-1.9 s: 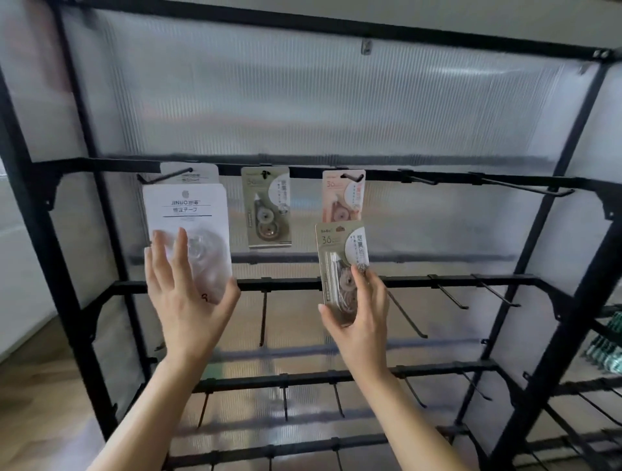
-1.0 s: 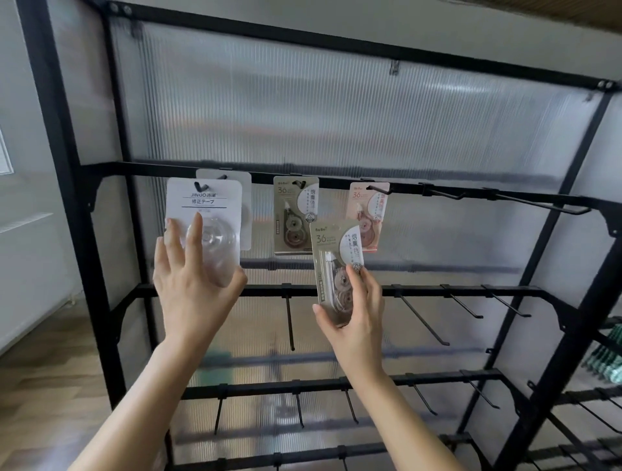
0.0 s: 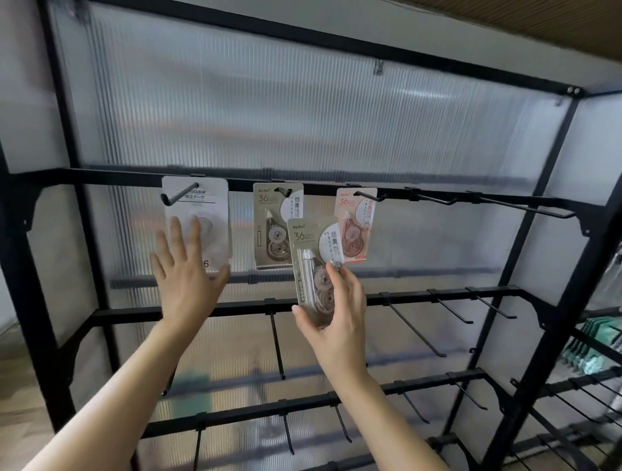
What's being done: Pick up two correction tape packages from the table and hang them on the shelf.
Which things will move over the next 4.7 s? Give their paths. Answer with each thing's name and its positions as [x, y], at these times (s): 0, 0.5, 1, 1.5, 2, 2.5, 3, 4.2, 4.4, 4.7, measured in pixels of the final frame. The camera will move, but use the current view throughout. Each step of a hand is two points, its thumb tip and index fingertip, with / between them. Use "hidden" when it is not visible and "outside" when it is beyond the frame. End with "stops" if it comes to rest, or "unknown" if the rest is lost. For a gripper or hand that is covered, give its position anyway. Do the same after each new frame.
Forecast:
olive green correction tape package: [317, 268] [302, 231] [289, 229] [283, 226] [274, 236] [274, 236] hidden hidden hidden hidden
left hand: [227, 264]/[190, 215] [244, 298]/[214, 252] [247, 290]/[219, 245] [242, 291]/[212, 249] [280, 346]/[255, 301] outside outside unknown
right hand: [295, 306]/[327, 266] [278, 271]/[311, 230] [262, 264]/[292, 227] [260, 263]/[285, 214] [305, 342]/[323, 298] outside outside unknown

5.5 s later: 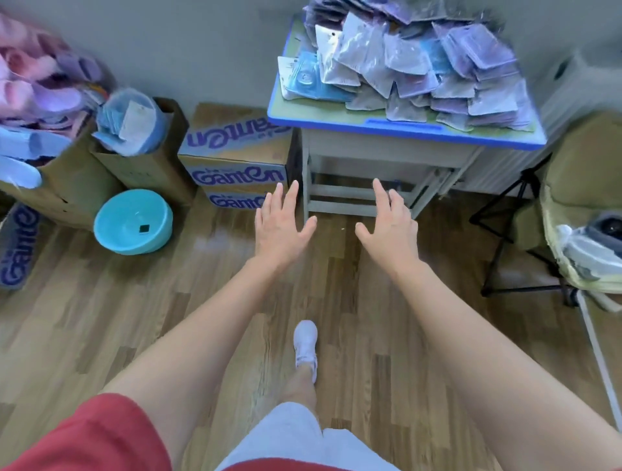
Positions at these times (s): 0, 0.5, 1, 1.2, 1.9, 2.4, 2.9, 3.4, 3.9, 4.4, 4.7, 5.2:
white correction tape package: [406, 54] [406, 54] [406, 54] [406, 54] [397, 49] [396, 56] [404, 116] [416, 295] outside outside outside hidden
purple correction tape package: [481, 46] [481, 46] [481, 46] [481, 46] [482, 43] [486, 53] [471, 166] [449, 403] outside outside hidden hidden
left hand: [311, 211]/[291, 177] [377, 85]/[363, 53] [426, 61]/[405, 29] [427, 67]/[401, 39] [414, 62]/[397, 32] [417, 69]/[401, 40] [407, 141]/[416, 103] [408, 324]/[440, 288] outside outside outside unknown
right hand: [360, 217]/[380, 176] [421, 99]/[445, 62] [469, 58]/[491, 31] [467, 62]/[490, 33] [469, 61]/[492, 37] [464, 73]/[498, 55] [441, 179]/[481, 176] [407, 394]/[454, 420] outside outside unknown

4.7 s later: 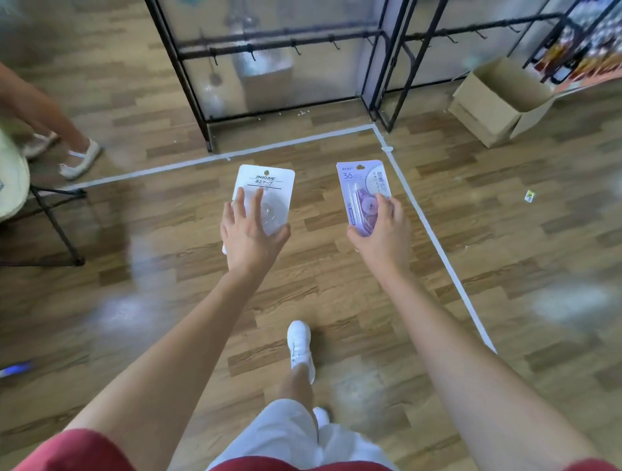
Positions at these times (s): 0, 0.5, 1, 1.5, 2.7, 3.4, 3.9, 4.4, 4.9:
white correction tape package: [260, 207] [275, 40] outside outside outside outside outside outside outside
purple correction tape package: [365, 197] [367, 44] outside outside outside outside outside outside outside
left hand: [283, 222]/[256, 185] [295, 60]/[272, 24] outside outside outside outside outside outside outside
right hand: [352, 225]/[378, 193] [356, 70]/[380, 43] outside outside outside outside outside outside outside

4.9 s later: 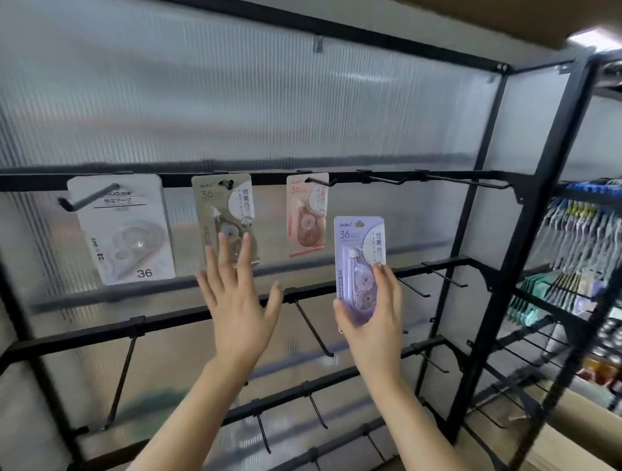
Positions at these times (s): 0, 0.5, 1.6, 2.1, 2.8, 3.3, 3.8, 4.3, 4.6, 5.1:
purple correction tape package: [361, 268] [410, 217] [362, 206] [362, 206] hidden hidden hidden hidden hidden hidden
left hand: [276, 278]/[246, 233] [352, 297]/[333, 259] [341, 302]/[324, 266] [348, 391]/[321, 350] outside unknown
right hand: [336, 300]/[372, 265] [396, 247]/[424, 216] [359, 240]/[376, 207] [391, 345]/[394, 305] outside outside unknown

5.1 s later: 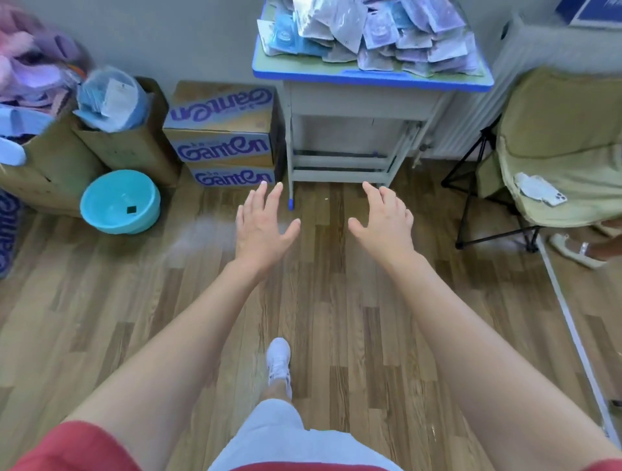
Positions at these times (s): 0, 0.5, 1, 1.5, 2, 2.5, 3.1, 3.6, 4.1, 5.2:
white correction tape package: [348, 22] [348, 22] [348, 22] [348, 22] [348, 22] [339, 20] [356, 14] [378, 26] [443, 118] outside
purple correction tape package: [442, 14] [442, 14] [442, 14] [442, 14] [442, 14] [436, 12] outside [446, 36] [501, 158] outside
left hand: [295, 213]/[276, 179] [312, 78]/[299, 46] [349, 26]/outside [369, 24]/outside [362, 37]/[352, 5] [357, 37]/[345, 13] [377, 23]/[366, 2] [391, 48]/[391, 19] [445, 142]/[464, 114] outside
right hand: [351, 214]/[366, 180] [360, 89]/[378, 63] [389, 30]/[406, 5] [409, 18]/outside [425, 19]/[435, 7] [427, 36]/[436, 6] [425, 20]/outside [421, 55]/[452, 32] [464, 167]/[509, 156] outside

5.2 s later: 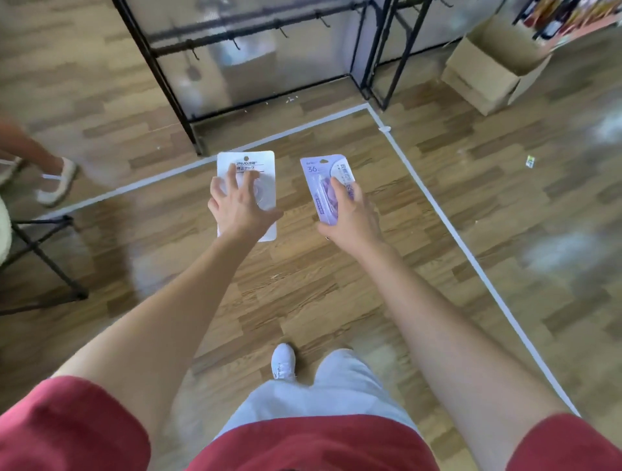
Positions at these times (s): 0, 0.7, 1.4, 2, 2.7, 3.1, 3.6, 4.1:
white correction tape package: [247, 194] outside outside outside outside outside outside outside
purple correction tape package: [329, 188] outside outside outside outside outside outside outside
left hand: [277, 208]/[255, 174] [328, 23]/outside outside outside outside outside outside outside
right hand: [319, 222]/[333, 177] [376, 26]/outside outside outside outside outside outside outside

